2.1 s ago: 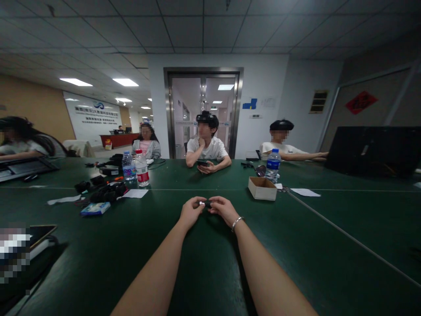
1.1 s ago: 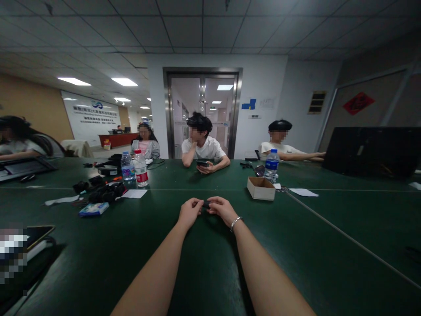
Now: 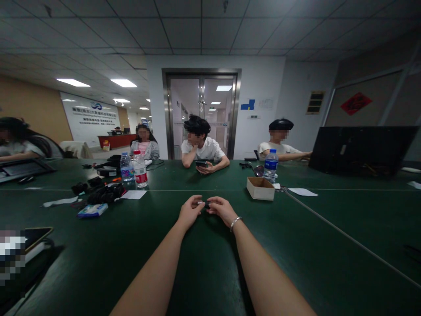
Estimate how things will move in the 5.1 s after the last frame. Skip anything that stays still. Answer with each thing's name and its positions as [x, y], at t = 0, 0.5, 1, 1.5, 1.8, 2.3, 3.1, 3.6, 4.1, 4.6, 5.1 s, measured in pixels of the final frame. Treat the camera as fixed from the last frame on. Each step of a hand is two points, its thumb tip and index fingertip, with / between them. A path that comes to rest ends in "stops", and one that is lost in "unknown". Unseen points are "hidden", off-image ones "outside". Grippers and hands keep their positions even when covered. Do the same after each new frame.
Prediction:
left hand: [204, 203]/[203, 199] [202, 201]/[201, 205] [202, 201]/[201, 198] [204, 203]/[202, 204] [204, 203]/[202, 204] [202, 201]/[201, 207] [204, 202]/[202, 207] [205, 206]/[204, 201] stops

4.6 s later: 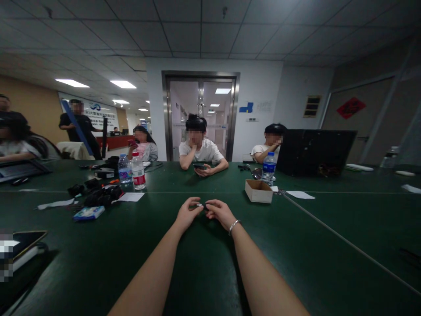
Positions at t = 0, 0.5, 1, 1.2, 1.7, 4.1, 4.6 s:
small black USB drive: [205, 207] [204, 207] [205, 207] [203, 209] [203, 209] [209, 224] [210, 225]
left hand: [203, 206]/[200, 201] [203, 206]/[200, 202] [202, 205]/[200, 203] [202, 204]/[201, 207] [200, 204]/[199, 208] outside [206, 216]/[206, 220]
right hand: [206, 206]/[207, 204] [206, 206]/[206, 204] [206, 206]/[206, 204] [205, 207]/[205, 205] [205, 207]/[206, 205] [211, 227]/[211, 220] [210, 229]/[213, 222]

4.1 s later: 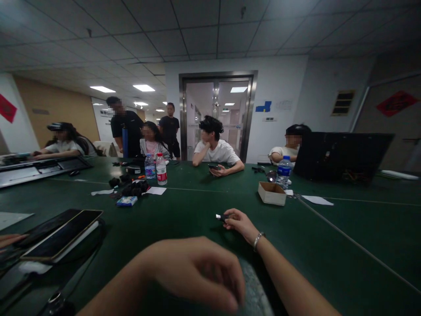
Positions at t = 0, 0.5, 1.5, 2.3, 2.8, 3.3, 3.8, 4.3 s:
left hand: [234, 274]/[239, 273] [222, 211]/[221, 214] [217, 218]/[217, 213] [218, 219]/[217, 215] [217, 215]/[216, 217] stops

